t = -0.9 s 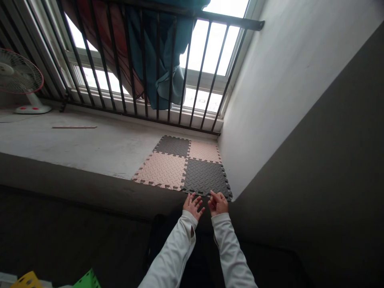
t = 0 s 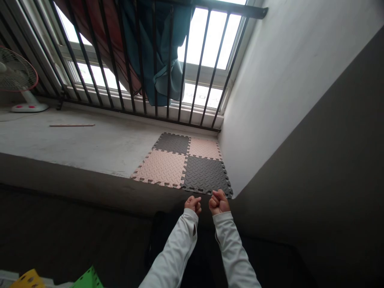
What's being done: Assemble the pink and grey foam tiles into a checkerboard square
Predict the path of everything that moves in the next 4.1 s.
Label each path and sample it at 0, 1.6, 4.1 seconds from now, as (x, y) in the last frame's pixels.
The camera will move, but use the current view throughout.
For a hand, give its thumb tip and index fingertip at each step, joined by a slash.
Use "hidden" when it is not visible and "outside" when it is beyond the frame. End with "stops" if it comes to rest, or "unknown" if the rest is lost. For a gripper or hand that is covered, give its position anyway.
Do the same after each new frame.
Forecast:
pink foam tile: (161, 168) (165, 165) (97, 151)
left hand: (201, 196)/(191, 203) (174, 181)/(174, 178) (100, 188)/(100, 181)
right hand: (214, 191)/(221, 199) (213, 190)/(214, 184) (171, 191)/(175, 184)

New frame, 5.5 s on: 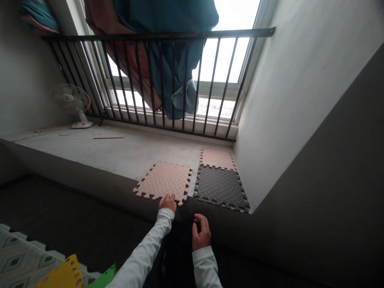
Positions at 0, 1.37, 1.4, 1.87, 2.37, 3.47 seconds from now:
pink foam tile: (165, 182) (148, 169) (148, 169) (150, 169) (150, 169) hidden
pink foam tile: (217, 158) (217, 158) (217, 158) (217, 158) (219, 155) (146, 169)
left hand: (174, 202)/(175, 197) (150, 185)/(151, 179) (150, 185)/(151, 179) (194, 168)/(193, 164) (208, 156)/(206, 155) (150, 187)/(148, 183)
right hand: (195, 223)/(194, 216) (198, 221)/(196, 215) (198, 221)/(196, 215) (213, 202)/(218, 195) (217, 203)/(225, 198) (217, 207)/(221, 197)

